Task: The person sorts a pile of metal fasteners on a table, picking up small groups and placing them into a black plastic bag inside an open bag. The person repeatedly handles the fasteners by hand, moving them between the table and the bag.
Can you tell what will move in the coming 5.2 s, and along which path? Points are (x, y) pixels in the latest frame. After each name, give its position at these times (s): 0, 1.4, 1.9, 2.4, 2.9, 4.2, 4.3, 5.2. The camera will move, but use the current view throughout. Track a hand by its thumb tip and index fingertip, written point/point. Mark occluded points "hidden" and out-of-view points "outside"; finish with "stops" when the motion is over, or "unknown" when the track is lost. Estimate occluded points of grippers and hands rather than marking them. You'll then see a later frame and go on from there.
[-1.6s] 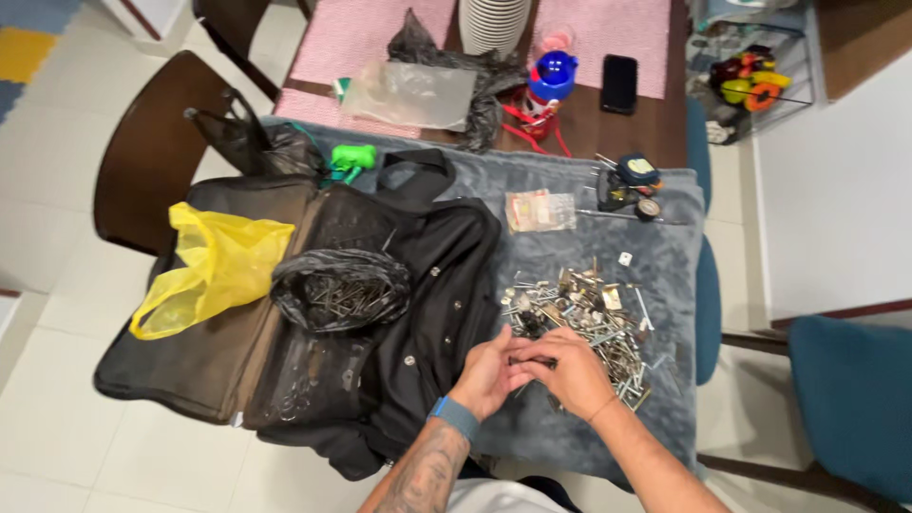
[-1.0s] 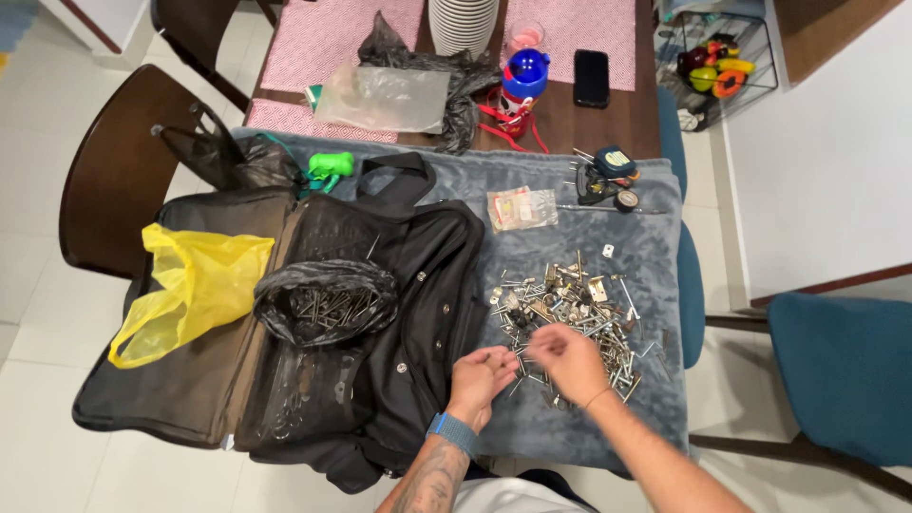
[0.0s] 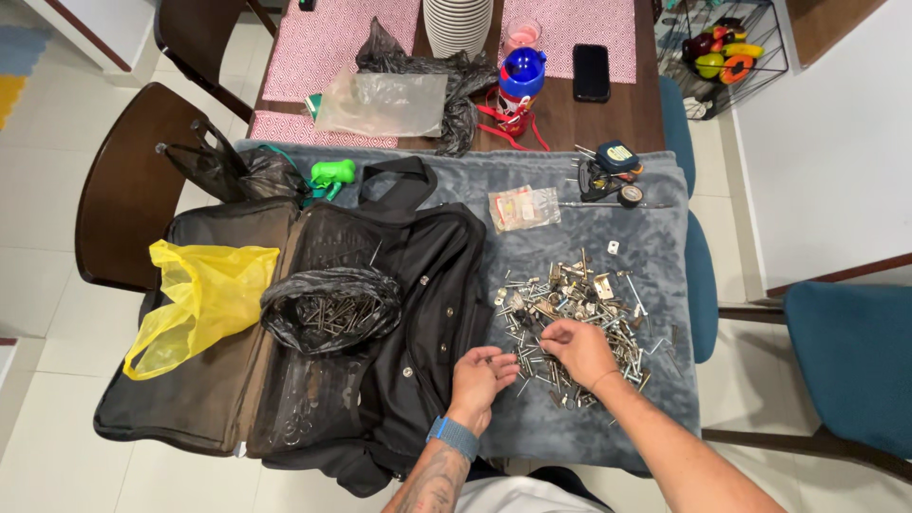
left hand: (498, 362)/(499, 350) (506, 370)/(508, 360) (528, 382)/(537, 369) (503, 372)/(505, 360) (499, 376)/(499, 364) (502, 372)/(504, 361) (501, 367)/(501, 357) (492, 344)/(491, 336)
right hand: (544, 344)/(545, 338) (533, 336)/(535, 331) (526, 379)/(519, 370) (529, 350)/(524, 337) (532, 361)/(524, 350) (534, 344)/(531, 341) (541, 342)/(541, 338) (526, 357)/(528, 350)

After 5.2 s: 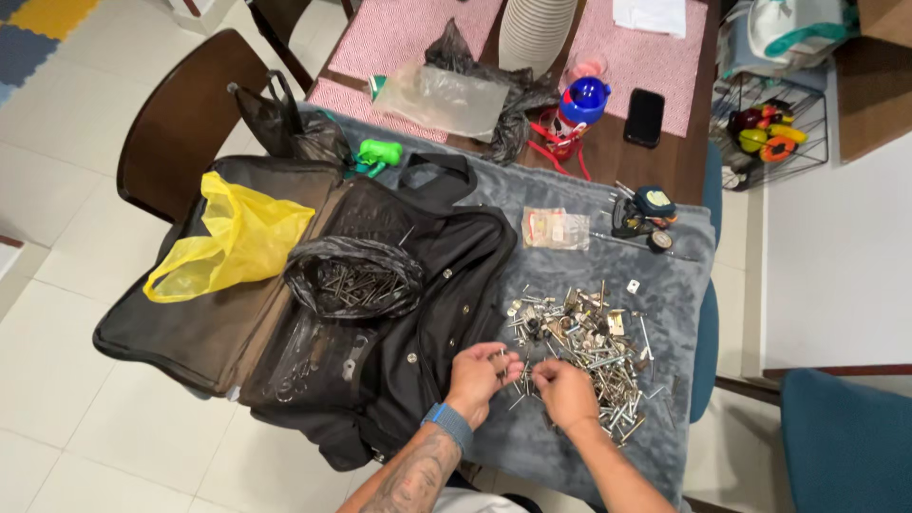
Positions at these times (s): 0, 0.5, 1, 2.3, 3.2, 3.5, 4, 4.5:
small bunch of metal nails: (503, 365) (498, 367) (493, 373) (498, 379) (517, 374) (517, 377) (497, 378) (516, 388)
left hand: (505, 355)/(505, 347) (499, 362)/(501, 352) (495, 365)/(497, 355) (506, 379)/(510, 368) (524, 380)/(530, 364) (523, 377)/(529, 366) (509, 385)/(510, 370) (522, 382)/(530, 368)
right hand: (534, 376)/(537, 370) (533, 373)/(535, 363) (529, 379)/(529, 372) (543, 398)/(547, 388) (543, 388)/(538, 377) (547, 381)/(546, 372) (531, 414)/(538, 410) (537, 404)/(538, 395)

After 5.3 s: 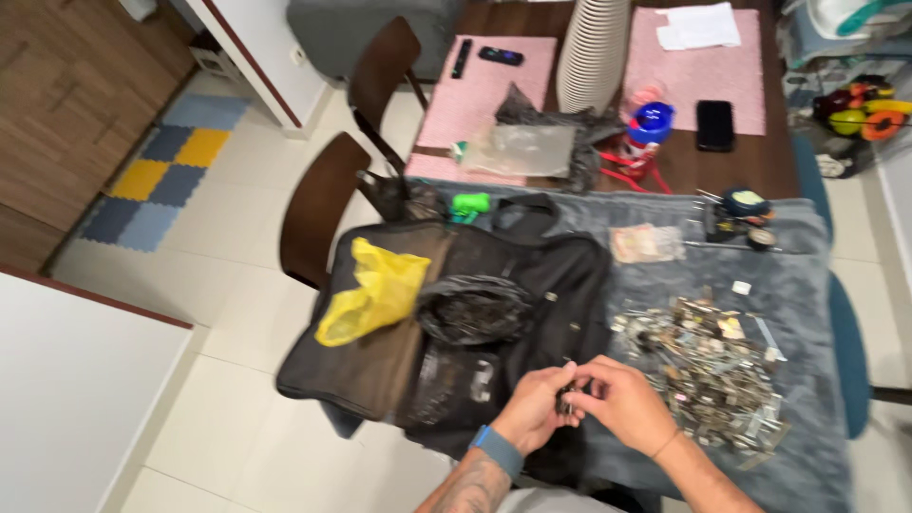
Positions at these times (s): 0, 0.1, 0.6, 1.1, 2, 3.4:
small bunch of metal nails: (566, 399) (532, 389) (450, 326) hidden hidden hidden
left hand: (570, 362)/(580, 382) (539, 355)/(543, 375) (454, 294)/(466, 308) (450, 314)/(457, 322) (599, 400)/(606, 404) (685, 389)/(687, 385)
right hand: (569, 396)/(570, 377) (543, 381)/(545, 368) (490, 388)/(498, 381) (484, 395)/(493, 388) (669, 452)/(679, 445) (689, 412)/(688, 399)

